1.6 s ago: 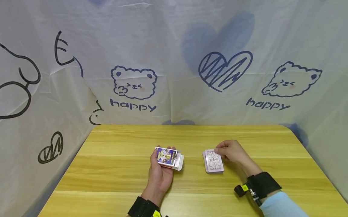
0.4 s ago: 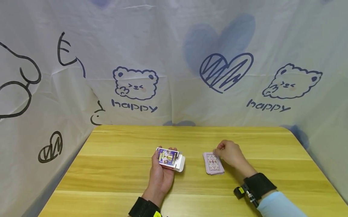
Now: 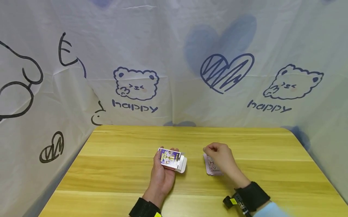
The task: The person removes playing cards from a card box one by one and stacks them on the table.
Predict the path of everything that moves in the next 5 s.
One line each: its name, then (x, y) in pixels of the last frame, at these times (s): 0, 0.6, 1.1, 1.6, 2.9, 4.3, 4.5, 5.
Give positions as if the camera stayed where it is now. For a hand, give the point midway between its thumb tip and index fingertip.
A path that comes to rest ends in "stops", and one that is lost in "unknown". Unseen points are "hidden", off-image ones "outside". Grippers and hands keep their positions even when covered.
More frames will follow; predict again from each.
red-backed playing card: hidden (183, 163) (184, 165) (184, 164) (186, 157) (211, 149) (213, 152) (216, 161)
right hand: (202, 148) (185, 159) (183, 162) (185, 162) (191, 156) (216, 143) (217, 143) (217, 148)

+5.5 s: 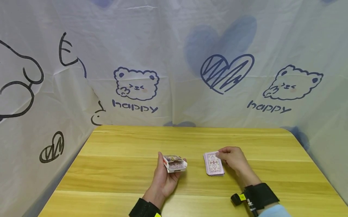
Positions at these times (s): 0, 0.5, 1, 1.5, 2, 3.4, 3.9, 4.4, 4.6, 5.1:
red-backed playing card: (176, 166) (177, 166) (180, 165) (186, 164) (188, 166) (197, 151) (206, 147) (210, 149) (211, 148) (213, 149)
right hand: (214, 150) (214, 153) (214, 150) (195, 156) (188, 166) (203, 151) (210, 145) (214, 143) (216, 142) (218, 143)

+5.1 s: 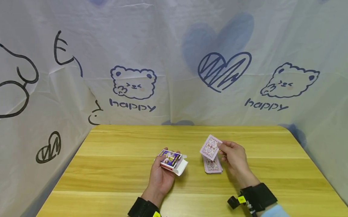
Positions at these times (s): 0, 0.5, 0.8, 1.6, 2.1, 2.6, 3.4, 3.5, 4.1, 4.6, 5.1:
purple playing card box: (171, 160) (172, 161) (172, 161) (173, 160) (173, 161) (173, 159) (173, 159) (174, 159) (174, 159) (170, 157) (165, 156)
red-backed playing card: (211, 148) (215, 156) (214, 157) (213, 157) (210, 162) stops
red-backed playing card: hidden hidden hidden hidden hidden hidden hidden hidden (185, 165) (186, 162) (183, 158)
right hand: (216, 141) (214, 147) (213, 148) (213, 152) (213, 151) (199, 148) (183, 161) (183, 161) (184, 161) (186, 159) (185, 162)

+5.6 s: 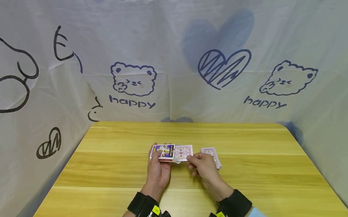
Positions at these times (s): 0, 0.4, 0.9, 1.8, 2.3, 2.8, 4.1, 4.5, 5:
purple playing card box: (164, 153) (164, 152) (165, 153) (167, 153) (167, 154) (167, 154) (169, 154) stops
red-backed playing card: (183, 153) (194, 143) (207, 141) (213, 153) (210, 155) stops
left hand: (158, 145) (157, 145) (158, 145) (160, 145) (161, 145) (161, 145) (162, 144) (164, 145) (165, 144)
right hand: (186, 156) (199, 145) (212, 137) (213, 143) (211, 145) (211, 147) (204, 142) (188, 148) (183, 154)

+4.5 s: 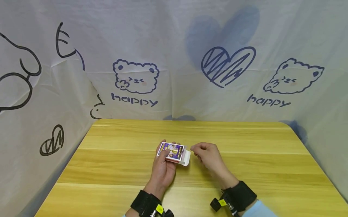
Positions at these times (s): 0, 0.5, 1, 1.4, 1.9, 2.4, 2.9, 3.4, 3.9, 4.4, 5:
purple playing card box: (172, 153) (173, 152) (174, 153) (171, 152) (166, 150) (166, 150) (166, 150) (167, 150) stops
red-backed playing card: hidden (184, 156) (186, 158) (186, 155) (185, 152) (186, 151) (195, 144) (202, 137) (208, 142) (217, 149) (214, 153)
right hand: (190, 146) (185, 153) (183, 154) (186, 153) (187, 155) (187, 156) (199, 147) (207, 140) (213, 138) (218, 139) (215, 143)

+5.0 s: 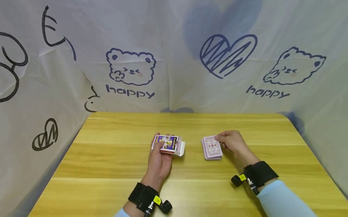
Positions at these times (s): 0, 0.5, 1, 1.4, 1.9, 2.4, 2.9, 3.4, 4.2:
right hand: (213, 136) (211, 137) (212, 138) (212, 138) (209, 131) (186, 142) (180, 149) (182, 149) (184, 148)

